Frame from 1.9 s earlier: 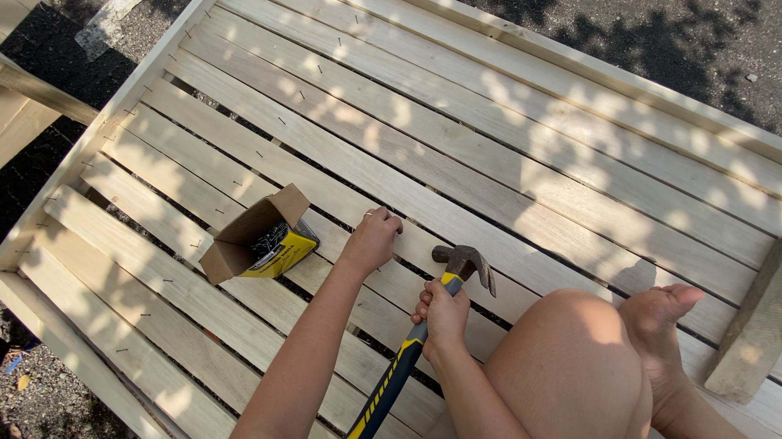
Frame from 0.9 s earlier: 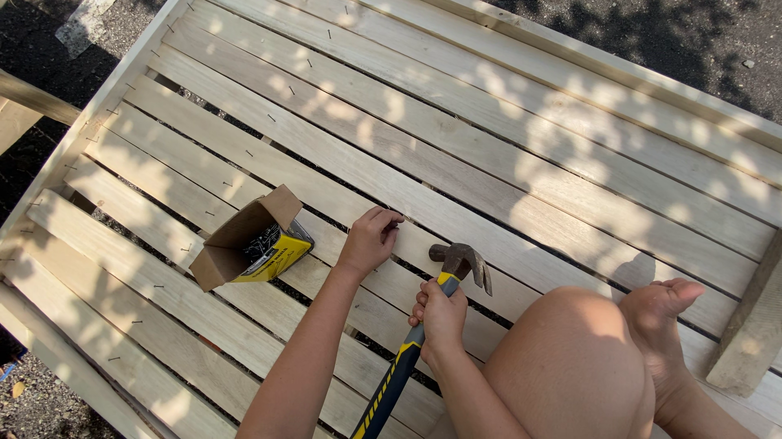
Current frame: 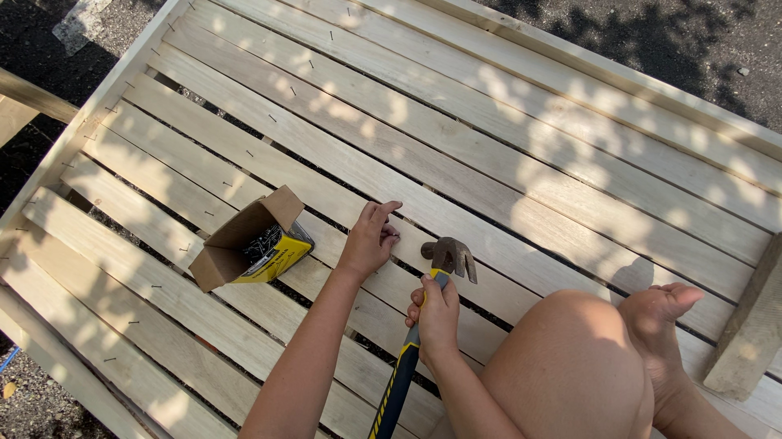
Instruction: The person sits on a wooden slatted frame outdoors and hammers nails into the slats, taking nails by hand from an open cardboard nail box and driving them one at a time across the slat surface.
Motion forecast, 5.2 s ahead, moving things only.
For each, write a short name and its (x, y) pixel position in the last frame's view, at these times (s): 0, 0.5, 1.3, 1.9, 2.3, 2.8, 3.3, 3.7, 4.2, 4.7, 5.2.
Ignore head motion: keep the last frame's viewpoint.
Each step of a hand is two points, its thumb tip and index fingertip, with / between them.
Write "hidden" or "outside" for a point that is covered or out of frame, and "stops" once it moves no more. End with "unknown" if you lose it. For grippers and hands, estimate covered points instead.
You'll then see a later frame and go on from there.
claw hammer with yellow and black handle: (418, 324) (406, 312) (433, 312) (429, 310) (424, 315) (421, 315) (417, 316) (413, 313) (422, 310) (419, 308) (413, 309)
small dark nail: (391, 235) hidden hidden hidden (386, 237) (396, 233) (398, 236) (396, 234) (346, 217) stops
left hand: (395, 237)/(401, 203) (391, 235)/(391, 193) (383, 229)/(388, 213) (385, 231)/(391, 213) (394, 242)/(395, 228) (403, 240)/(401, 239) (404, 244)/(402, 241) (403, 242)/(401, 239) (393, 229)/(394, 215) (389, 212)/(373, 185) (391, 207)/(374, 179)
right hand: (426, 276)/(424, 284) (397, 263)/(396, 275) (451, 269)/(436, 275) (452, 252)/(438, 264) (425, 260)/(424, 270) (427, 263)/(425, 275) (430, 266)/(415, 274) (419, 259)/(407, 269) (434, 255)/(421, 266) (422, 267)/(412, 275) (417, 254)/(411, 268)

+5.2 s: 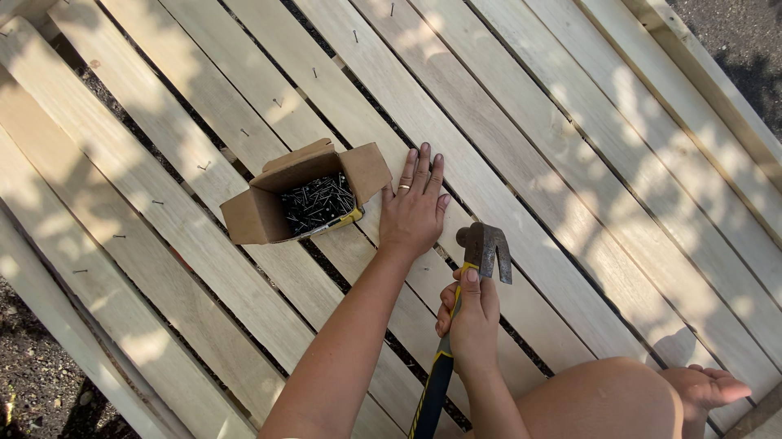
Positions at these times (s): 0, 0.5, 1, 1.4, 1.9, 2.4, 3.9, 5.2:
claw hammer with yellow and black handle: (455, 323) (464, 319) (437, 313) (447, 319) (475, 325) (474, 328) (462, 320) (465, 316)
small dark nail: hidden hidden hidden hidden hidden (464, 247) (526, 213) (525, 216)
left hand: (446, 193)/(438, 154) (443, 185)/(434, 148) (307, 135)/(310, 136) (309, 156)/(306, 152) (300, 166)/(303, 153) (394, 178)/(382, 184) (477, 204)/(471, 201) (469, 208)/(465, 206)
right hand: (479, 268)/(460, 276) (491, 269)/(471, 274) (438, 276)/(446, 263) (447, 283)/(454, 271) (490, 282)/(500, 272) (492, 284)/(503, 277) (477, 286)/(486, 283) (479, 279)/(489, 276)

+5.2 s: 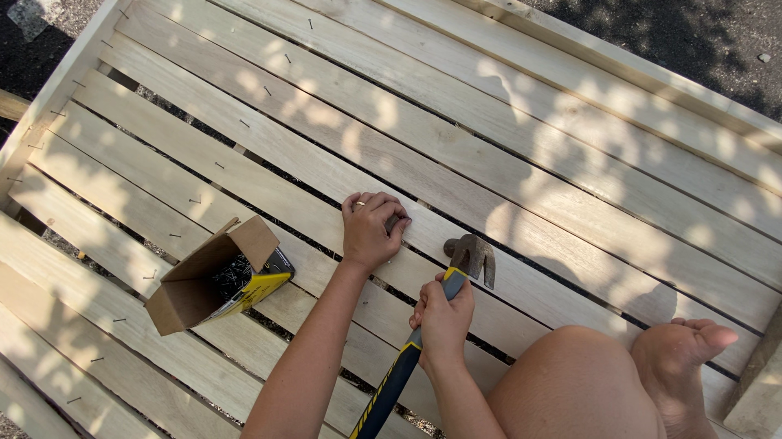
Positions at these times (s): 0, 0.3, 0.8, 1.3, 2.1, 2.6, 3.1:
claw hammer with yellow and black handle: (425, 324) (425, 322) (414, 306) (437, 300) (420, 299) (436, 292) (415, 313)
left hand: (406, 221)/(401, 221) (409, 224)/(406, 222) (409, 225)/(405, 223) (384, 208)/(389, 186) (378, 204)/(382, 159) (378, 199)/(386, 154) (199, 236)/(212, 220)
right hand: (427, 285)/(437, 279) (427, 284)/(436, 278) (416, 256)/(405, 257) (457, 245)/(434, 249) (426, 242)/(414, 251) (460, 244)/(437, 248) (440, 247)/(422, 232)

